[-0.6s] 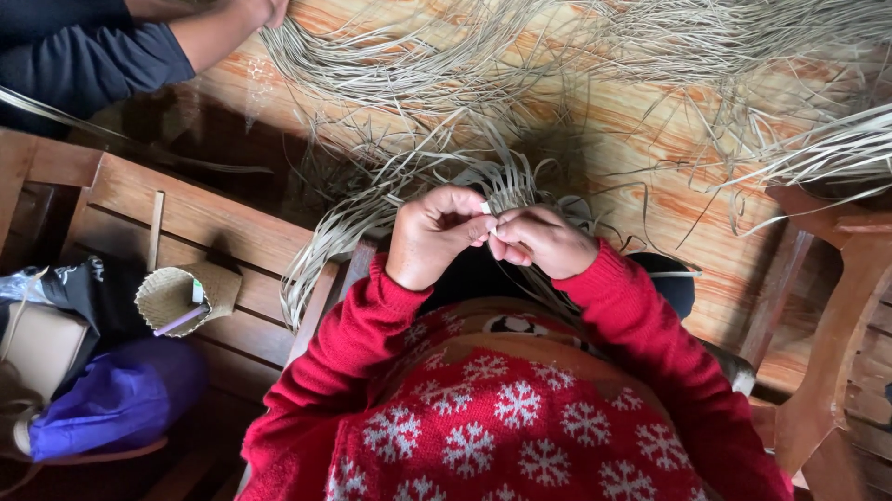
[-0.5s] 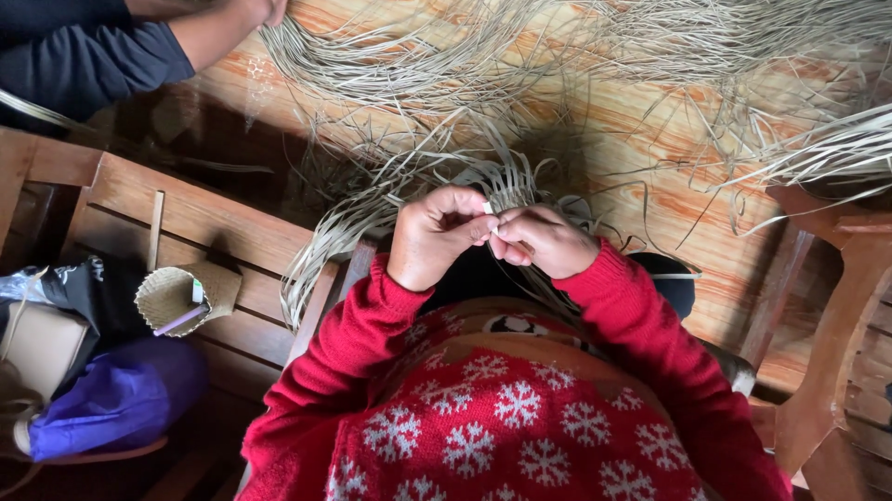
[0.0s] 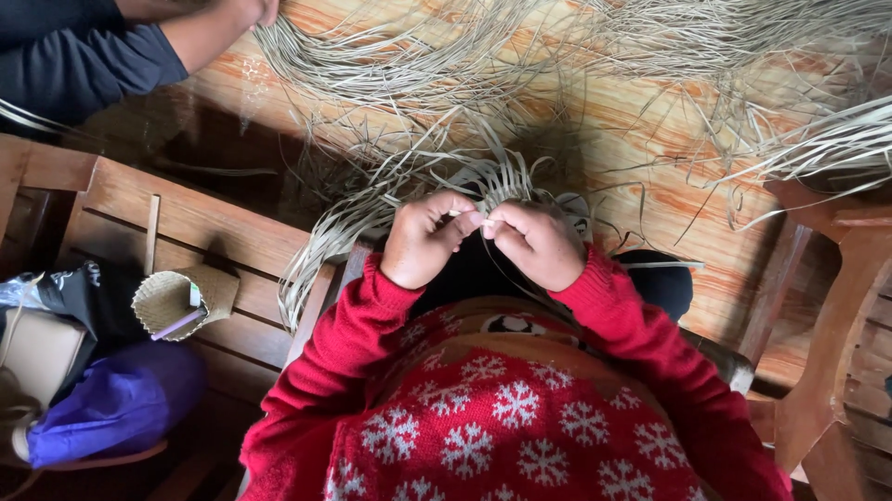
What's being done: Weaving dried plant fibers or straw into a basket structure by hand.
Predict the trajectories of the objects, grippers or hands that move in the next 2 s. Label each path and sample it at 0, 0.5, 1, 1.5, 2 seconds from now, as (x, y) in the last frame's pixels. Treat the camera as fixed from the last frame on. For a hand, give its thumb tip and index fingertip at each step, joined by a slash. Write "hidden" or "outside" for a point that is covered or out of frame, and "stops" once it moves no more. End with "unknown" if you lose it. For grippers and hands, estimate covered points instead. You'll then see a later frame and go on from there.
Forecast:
flat pale palm fiber strip: (486, 218) (416, 174) (388, 189) (400, 190) (422, 194)
left hand: (472, 213)/(473, 212) (221, 146)/(221, 146) (172, 155)/(173, 164) (191, 161)/(191, 174) (276, 188)/(266, 177)
right hand: (497, 223)/(492, 234) (580, 203)/(568, 210) (568, 227)/(569, 209) (591, 204)/(587, 216) (573, 199)/(566, 197)

